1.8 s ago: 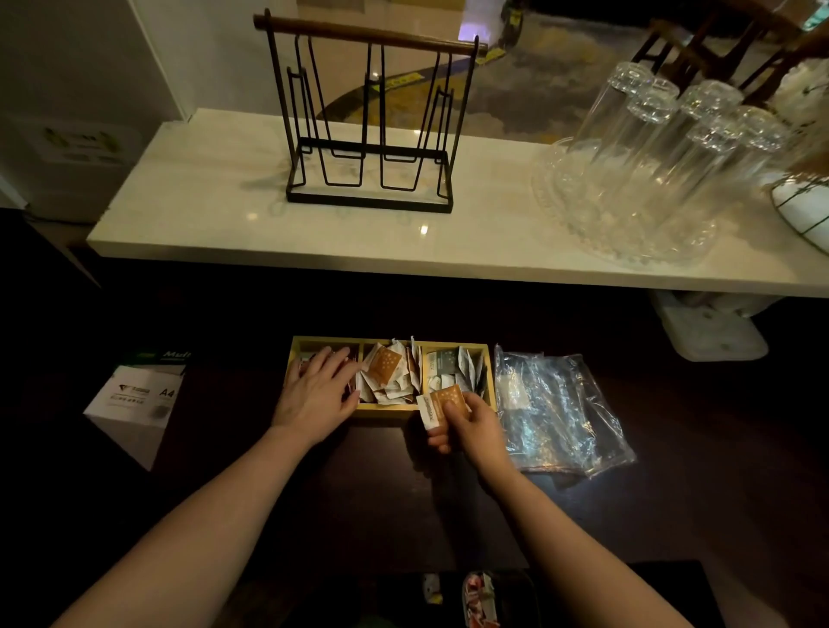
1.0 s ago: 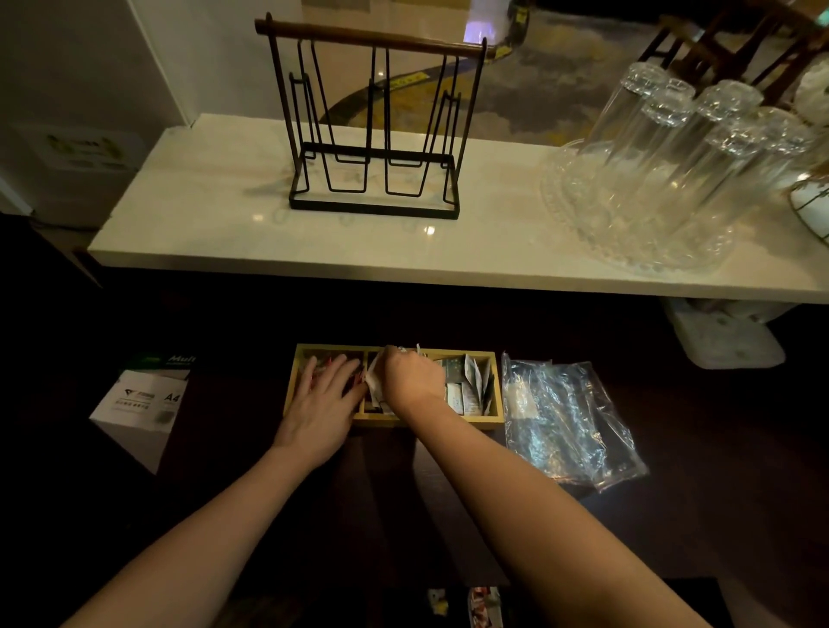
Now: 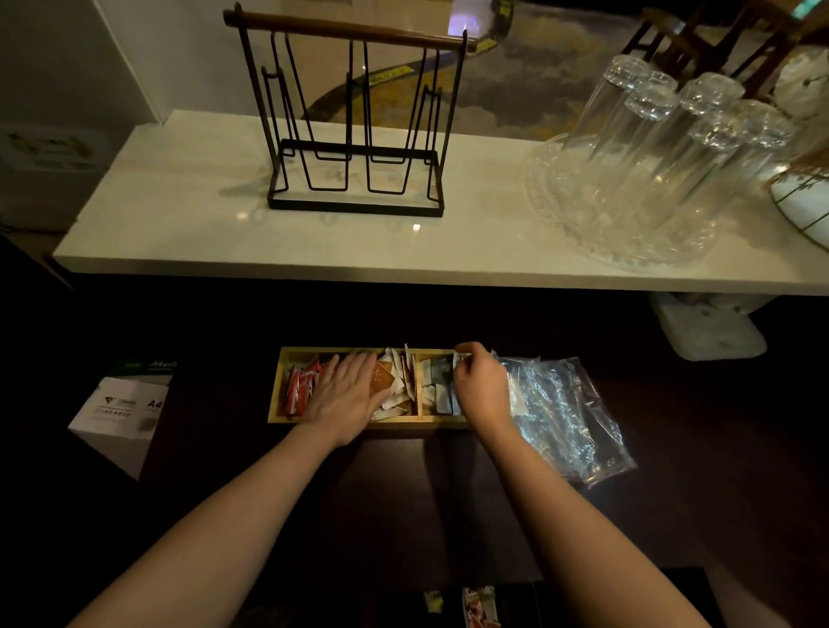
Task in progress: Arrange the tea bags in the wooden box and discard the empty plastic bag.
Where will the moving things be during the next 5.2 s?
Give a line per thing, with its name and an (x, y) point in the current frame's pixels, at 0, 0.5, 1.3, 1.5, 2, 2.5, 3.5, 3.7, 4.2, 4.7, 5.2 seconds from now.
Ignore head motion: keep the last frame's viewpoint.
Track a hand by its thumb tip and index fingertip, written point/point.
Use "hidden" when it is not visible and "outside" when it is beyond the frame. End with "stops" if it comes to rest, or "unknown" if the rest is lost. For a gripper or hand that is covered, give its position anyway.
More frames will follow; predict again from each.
orange and white tea bag: hidden hidden (505, 391) (505, 391) (495, 368) (382, 381) stops
clear empty plastic bags: (562, 417) (562, 414) (601, 417) (597, 416) (597, 414) (597, 414) (598, 415) (595, 417) (579, 406) (563, 391) (510, 362)
left hand: (394, 387)/(373, 345) (407, 398)/(410, 359) (417, 408)/(412, 360) (417, 406)/(411, 359) (404, 415)/(399, 375) (382, 400)/(377, 357) (348, 427)/(337, 377) (350, 424)/(338, 374) (357, 431)/(337, 375) (346, 428)/(333, 381) (434, 385)/(420, 353)
right hand: (463, 360)/(459, 346) (492, 417)/(512, 388) (502, 405)/(523, 394) (511, 405)/(519, 404) (500, 374)/(494, 374) (422, 376)/(427, 349) (548, 390)/(562, 390) (542, 404)/(555, 400) (517, 418)/(540, 388) (549, 408)/(544, 385) (514, 386)/(513, 340)

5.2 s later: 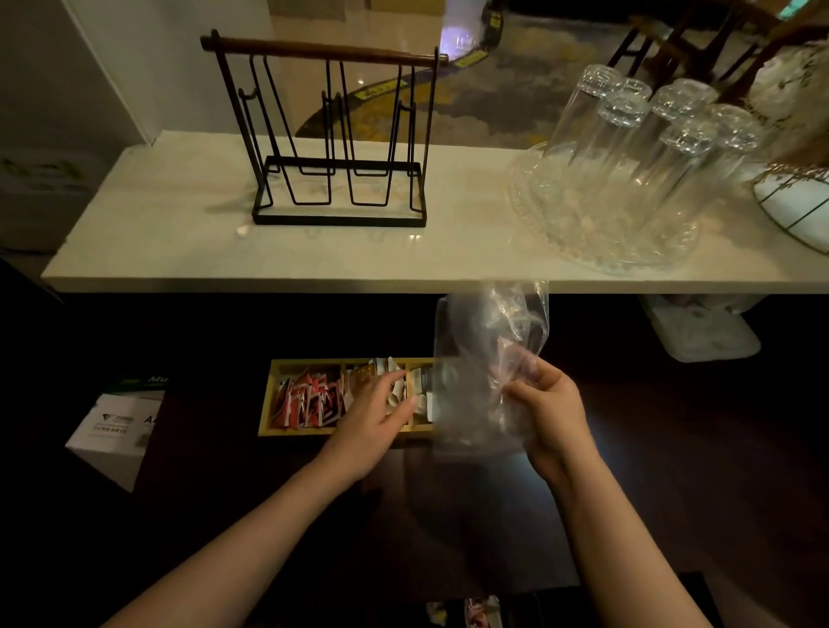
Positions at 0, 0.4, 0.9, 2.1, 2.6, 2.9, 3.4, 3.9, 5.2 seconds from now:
clear empty plastic bags: (486, 369) (423, 427) (385, 444) (396, 456) (420, 490) (401, 481) (399, 455) (435, 418) outside
left hand: (418, 394)/(406, 362) (394, 391)/(383, 366) (374, 414)/(373, 412) (369, 440)/(372, 412) (336, 441)/(353, 446) (389, 468)/(383, 445) (377, 478)/(382, 458) (416, 471)/(416, 458) (552, 512)/(566, 490)
right hand: (497, 393)/(494, 347) (462, 418)/(444, 384) (427, 420)/(417, 440) (424, 424)/(432, 391) (446, 451)/(449, 455) (458, 450)/(445, 470) (441, 427)/(427, 411) (408, 457)/(394, 473) outside

